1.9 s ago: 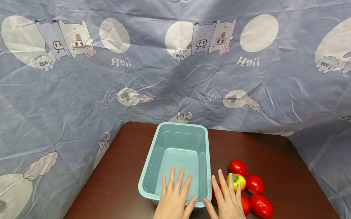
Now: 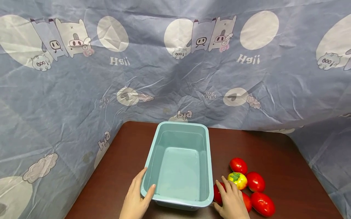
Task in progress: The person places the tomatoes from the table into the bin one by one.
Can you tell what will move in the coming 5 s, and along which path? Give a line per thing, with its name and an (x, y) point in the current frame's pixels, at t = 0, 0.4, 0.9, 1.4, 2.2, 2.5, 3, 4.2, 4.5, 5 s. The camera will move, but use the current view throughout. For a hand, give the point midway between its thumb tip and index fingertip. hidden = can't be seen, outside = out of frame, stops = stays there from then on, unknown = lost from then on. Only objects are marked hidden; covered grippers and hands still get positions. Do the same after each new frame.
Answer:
light blue plastic bin: (179, 164) (180, 164) (180, 164) (180, 163) (185, 167) (185, 167) (186, 167) stops
red and yellow tomato: (218, 193) (218, 193) (218, 189) (218, 188) (234, 158) (230, 155) (215, 159) (171, 191) stops
left hand: (154, 176) (154, 176) (153, 178) (152, 179) (158, 183) (160, 183) stops
right hand: (219, 194) (219, 194) (218, 194) (218, 189) (240, 154) (240, 150) (221, 155) (199, 182) (214, 173) (242, 176)

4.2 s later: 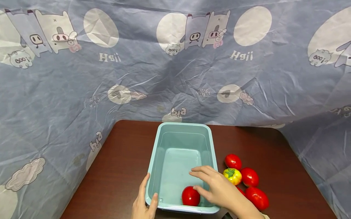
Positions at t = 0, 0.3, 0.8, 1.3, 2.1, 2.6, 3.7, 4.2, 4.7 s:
red and yellow tomato: (240, 193) (240, 193) (240, 193) (240, 193) (233, 196) (234, 197) (239, 179) (231, 166) (211, 169)
right hand: (195, 181) (210, 171) (238, 173) (237, 195) (233, 201) (234, 199) (244, 177) (241, 166) (222, 169)

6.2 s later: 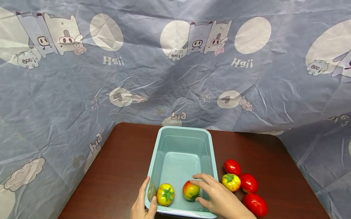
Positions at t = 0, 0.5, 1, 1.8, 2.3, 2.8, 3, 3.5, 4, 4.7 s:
red and yellow tomato: (191, 190) (186, 177) stops
red and yellow tomato: (231, 182) (231, 182) (231, 182) (231, 182) (229, 182) (227, 182) (227, 182) (224, 183) (230, 171) (224, 160)
right hand: (196, 192) (207, 181) (234, 171) (232, 181) (229, 183) (229, 183) (229, 182) (228, 184) (234, 170) (231, 160)

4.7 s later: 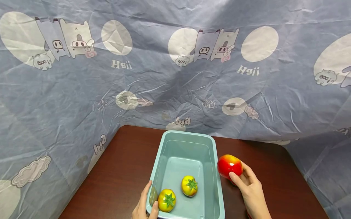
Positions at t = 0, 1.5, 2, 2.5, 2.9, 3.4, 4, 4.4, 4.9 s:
red and yellow tomato: (230, 167) (190, 208) (187, 206) stops
red tomato: (263, 214) (263, 214) (263, 214) (263, 214) (263, 214) (258, 213) stops
right hand: (236, 167) (197, 201) (205, 189) (241, 184) (254, 193) (260, 209) stops

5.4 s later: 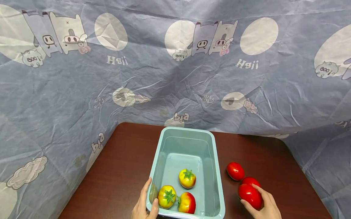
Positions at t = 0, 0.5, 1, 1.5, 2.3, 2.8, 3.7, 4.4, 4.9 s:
red tomato: (250, 196) (241, 180) (235, 174) (225, 171) (201, 176) (197, 182) (199, 186) (198, 182) (198, 182)
right hand: (252, 193) (246, 176) (242, 171) (230, 169) (201, 178) (198, 185) (201, 183) (235, 176) (247, 179)

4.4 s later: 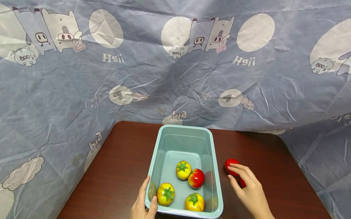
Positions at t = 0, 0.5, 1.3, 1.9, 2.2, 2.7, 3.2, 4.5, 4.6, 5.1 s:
red tomato: (243, 182) (243, 182) (248, 184) (248, 183) (250, 183) (251, 180) (246, 172) (212, 171) (208, 174) (194, 181)
right hand: (232, 173) (245, 175) (251, 182) (251, 180) (253, 181) (254, 176) (250, 168) (219, 165) (214, 168) (198, 179)

